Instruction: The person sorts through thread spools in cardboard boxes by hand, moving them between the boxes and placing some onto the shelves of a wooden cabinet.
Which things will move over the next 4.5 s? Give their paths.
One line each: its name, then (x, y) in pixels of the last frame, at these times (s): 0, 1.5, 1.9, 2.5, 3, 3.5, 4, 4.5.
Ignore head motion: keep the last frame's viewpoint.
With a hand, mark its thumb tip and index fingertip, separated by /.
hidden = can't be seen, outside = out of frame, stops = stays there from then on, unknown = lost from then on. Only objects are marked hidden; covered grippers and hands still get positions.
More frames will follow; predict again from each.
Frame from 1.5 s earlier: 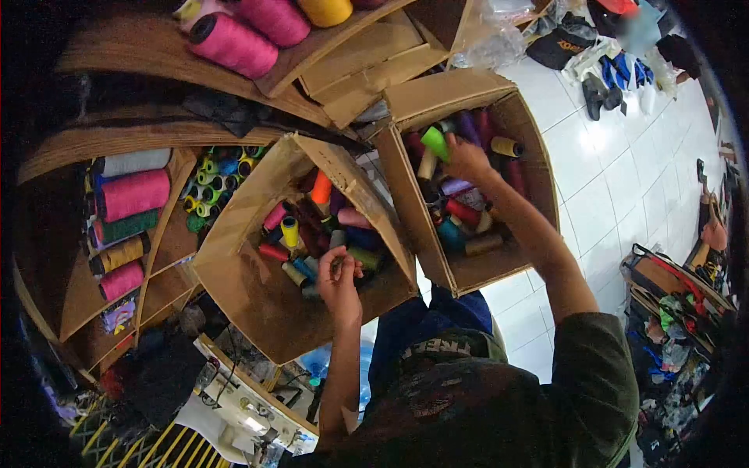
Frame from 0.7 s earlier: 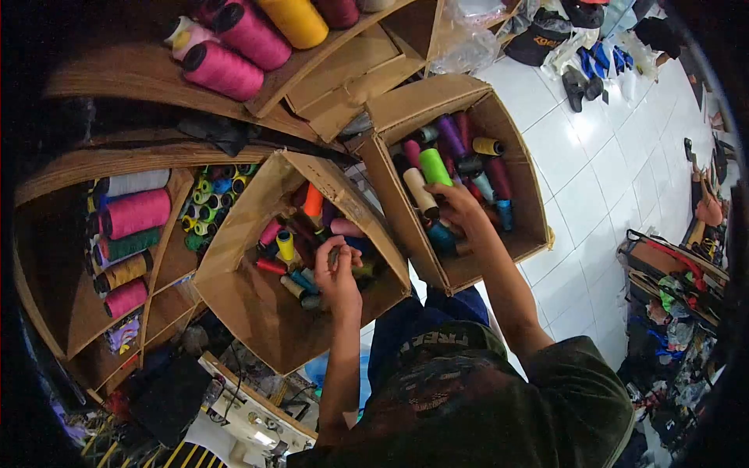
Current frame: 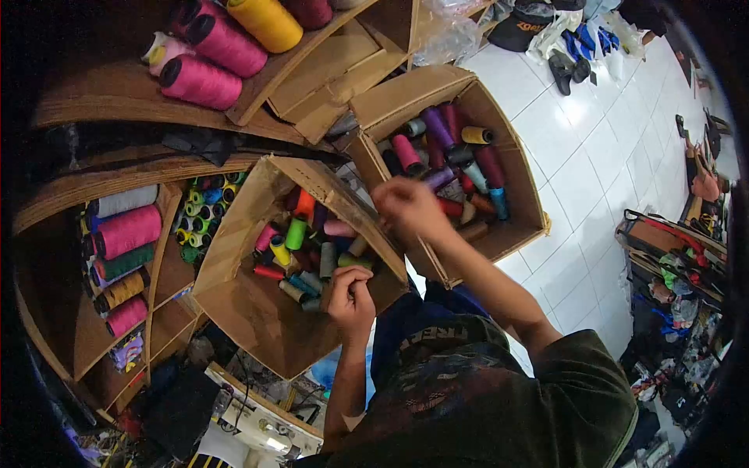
purple thread spool: (438, 128) (438, 128) (438, 128) (438, 128) (424, 142) (302, 229) stops
yellow thread spool: hidden hidden (434, 143) (434, 143) hidden hidden hidden (417, 163)
left hand: (356, 274)/(361, 274) (314, 269)/(300, 256) (314, 255)/(299, 241) (347, 260)/(337, 254) (353, 250)/(344, 246) (375, 272)/(369, 267) (405, 258)/(400, 250) (393, 261)/(388, 254)
right hand: (377, 207)/(378, 197) (396, 171)/(410, 152) (381, 216)/(376, 168) (429, 131)/(461, 107) (419, 120)/(441, 109) (422, 133)/(431, 120) (430, 144)/(431, 114) (414, 155)/(424, 136)

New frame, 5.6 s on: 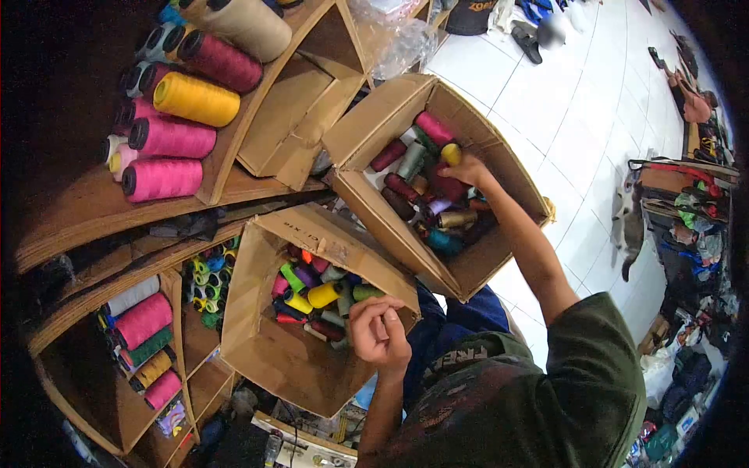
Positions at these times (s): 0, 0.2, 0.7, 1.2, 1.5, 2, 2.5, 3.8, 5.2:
golden thread spool: (452, 154) (387, 194) (284, 282) stops
large maroon thread spool: (448, 184) (378, 240) (309, 319) stops
pale blue thread spool: (466, 181) (466, 181) (460, 174) (454, 167) (322, 232) (288, 306) (288, 306) (288, 306) hidden
bright blue thread spool: (495, 197) (495, 197) (484, 206) (475, 213) (319, 297) (335, 327) stops
lavender thread spool: (440, 206) (440, 206) (440, 206) (440, 206) (440, 206) (440, 206) (440, 206) (298, 259) hidden
tan thread spool: (458, 218) (458, 218) (458, 218) (458, 218) (458, 218) hidden hidden (309, 294) hidden
left hand: (389, 311)/(383, 306) (412, 334)/(406, 328) (410, 336)/(408, 331) (396, 335)/(393, 331) (429, 359)/(429, 350) (431, 344)/(428, 330) (423, 319)/(422, 309) (419, 357)/(418, 346) (379, 323)/(379, 316)
right hand: (440, 174)/(449, 154) (379, 228)/(378, 192) (469, 203)/(459, 175) (457, 190)/(459, 159) (327, 288)/(323, 224) (457, 227)/(449, 191) (457, 226)/(440, 196) (320, 340)/(302, 236) (447, 182)/(471, 159)

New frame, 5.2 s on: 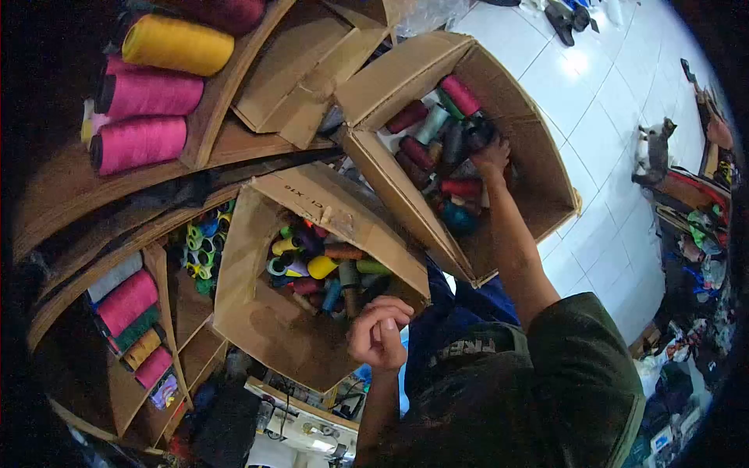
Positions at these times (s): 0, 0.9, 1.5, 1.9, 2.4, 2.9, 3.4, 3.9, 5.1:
gray-brown thread spool: (480, 136) (475, 139) (492, 122) (270, 307) hidden hidden hidden hidden hidden
red thread spool: hidden hidden (464, 134) (289, 323) (289, 323) (289, 323) (289, 323) (289, 323) hidden
dark gray thread spool: (453, 144) (453, 144) (453, 144) (453, 144) (450, 133) (451, 132) (480, 137) (288, 336) hidden
dark red thread spool: (461, 187) (461, 187) (461, 187) (461, 187) hidden hidden hidden (262, 301) (291, 304)
left hand: (389, 318)/(390, 309) (395, 313)/(396, 307) (381, 319)/(383, 314) (433, 356)/(436, 348) (417, 327)/(419, 321) (398, 327)/(401, 323) (382, 337)/(388, 330) (416, 384)/(420, 374) (398, 323)/(400, 318)
right hand: (469, 153)/(497, 132) (469, 156)/(491, 129) (465, 135)/(477, 116) (349, 215)/(347, 179) (423, 142)/(466, 148) (429, 142)/(465, 147) (462, 146)/(478, 152) (323, 322)/(316, 253) (400, 158)/(436, 137)

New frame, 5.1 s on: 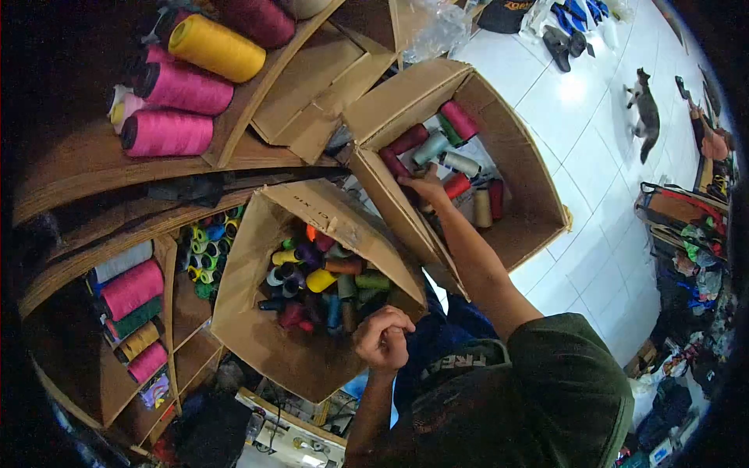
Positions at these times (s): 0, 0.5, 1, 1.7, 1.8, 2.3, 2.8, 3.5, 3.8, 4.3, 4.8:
brown thread spool: hidden (414, 190) (428, 175) (279, 297) (279, 297) (279, 297) (279, 297) (279, 297) (279, 297) (279, 297) hidden
mustard tan thread spool: hidden (422, 182) (452, 181) (320, 282) (320, 282) (320, 282) hidden hidden hidden hidden hidden
maroon thread spool: (408, 140) (408, 140) (408, 140) (408, 140) (408, 140) (415, 139) (275, 320) (326, 292) (326, 292) (326, 292) hidden
pale teal thread spool: (429, 149) (429, 149) hidden hidden hidden (439, 156) (304, 267) (313, 260) stops
slim burgundy thread spool: (394, 164) (394, 164) (394, 164) (394, 164) (394, 164) (394, 164) (394, 164) (432, 151) (453, 164) hidden hidden
white thread spool: (461, 164) (461, 164) (461, 164) (461, 164) (461, 164) (461, 164) (461, 164) hidden hidden hidden (294, 286)
orange-red thread spool: (455, 186) (455, 186) (455, 186) (455, 186) (455, 186) (455, 186) (455, 186) (455, 186) (455, 186) (436, 166) (282, 312)
left hand: (398, 322)/(400, 319) (383, 317)/(388, 314) (382, 329)/(385, 326) (425, 350)/(426, 344) (422, 341)/(424, 339) (402, 337)/(406, 330) (415, 373)/(421, 359) (401, 344)/(404, 338) (423, 333)/(423, 327) (420, 332)/(420, 329) (441, 369)/(449, 368)
right hand: (401, 178)/(435, 160) (416, 193)/(435, 161) (434, 185)/(439, 164) (407, 132)/(453, 139) (407, 128)/(452, 139) (417, 143)/(433, 141) (328, 275)/(324, 255) (440, 163)/(439, 144) (460, 188)/(447, 168) (445, 185)/(441, 155) (317, 297)/(303, 253)

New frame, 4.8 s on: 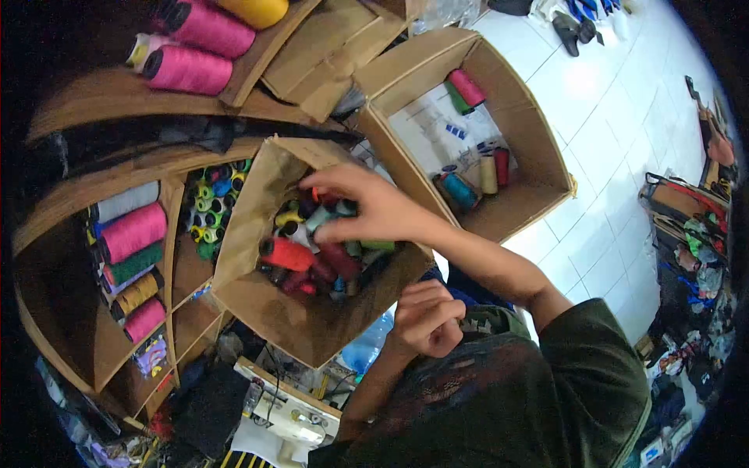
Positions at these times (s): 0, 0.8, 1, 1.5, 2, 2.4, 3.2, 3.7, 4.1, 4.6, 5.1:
white thread spool: (300, 236) (299, 194) (299, 194) (299, 194) (299, 194) (299, 194) (299, 194) (299, 194) (299, 194) hidden hidden
orange-red thread spool: (287, 254) (276, 237) (276, 237) (276, 237) (276, 237) (276, 237) hidden hidden hidden hidden hidden
cream thread spool: (488, 174) (482, 169) (475, 158) (270, 270) (308, 273) (308, 273) (308, 273) (309, 279) (309, 283) (307, 298) (306, 292)
crimson thread spool: (502, 166) (498, 160) (489, 152) (247, 230) (258, 265) stops
pink and green thread spools: (465, 89) (465, 89) (465, 89) (465, 89) (465, 89) (465, 89) (462, 97) (305, 257) (339, 279) stops
teal thread spool: (458, 190) (458, 190) (458, 190) (458, 190) hidden hidden hidden (477, 191) (490, 151) (327, 191) (327, 191)
ochre thread spools: hidden hidden hidden hidden hidden hidden hidden (451, 197) (422, 122) (284, 217) (284, 217)
left hand: (451, 309)/(460, 308) (456, 273)/(463, 269) (451, 268)/(457, 265) (478, 312)/(482, 312) (466, 280)/(474, 278) (483, 100)/(474, 102) (485, 95)/(461, 90) (334, 259)/(296, 246) (322, 294)/(291, 288) (311, 350)/(300, 342) (442, 245)/(442, 242)
right hand: (325, 229)/(313, 184) (470, 166)/(506, 156) (464, 161)/(498, 147) (312, 249)/(317, 126) (446, 193)/(451, 166) (439, 190)/(445, 168) (435, 204)/(429, 183) (460, 187)/(466, 172) (442, 210)/(444, 157) (419, 326)/(417, 327) (468, 227)/(464, 225)

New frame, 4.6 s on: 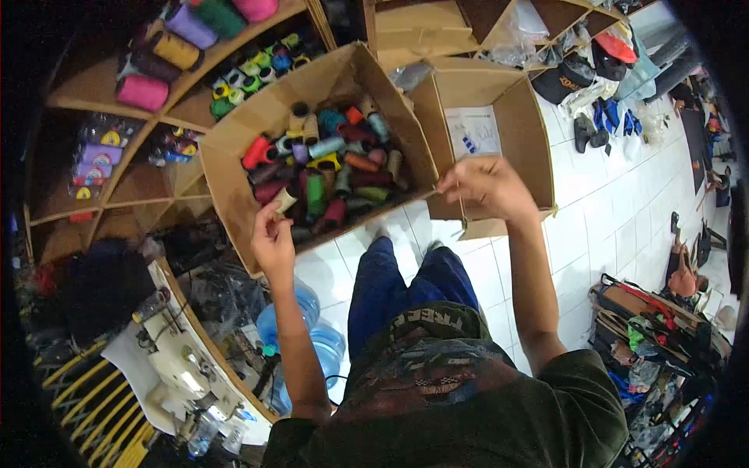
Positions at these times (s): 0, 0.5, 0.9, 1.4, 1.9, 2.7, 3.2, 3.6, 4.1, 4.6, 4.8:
dark brown thread spool: hidden hidden (405, 159) (400, 137) (401, 184) (415, 204) (320, 157) (320, 157) (333, 145) (181, 225) (169, 226)
left hand: (283, 218)/(278, 203) (416, 232)/(416, 230) (408, 174)/(407, 171) (410, 129)/(404, 123) (408, 188)/(401, 189) (408, 287)/(374, 269) (390, 227)/(389, 221) (333, 225)/(328, 216) (245, 251)/(240, 240) (200, 241)/(175, 211) (184, 238)/(165, 224)
right hand: (458, 167)/(447, 181) (442, 231)/(439, 229) (444, 166)/(445, 160) (455, 177)/(460, 170) (435, 195)/(435, 194) (427, 245)/(441, 218) (457, 220)/(453, 217) (350, 171)/(351, 164) (345, 153)/(342, 133) (199, 232)/(169, 184) (218, 171)/(229, 144)

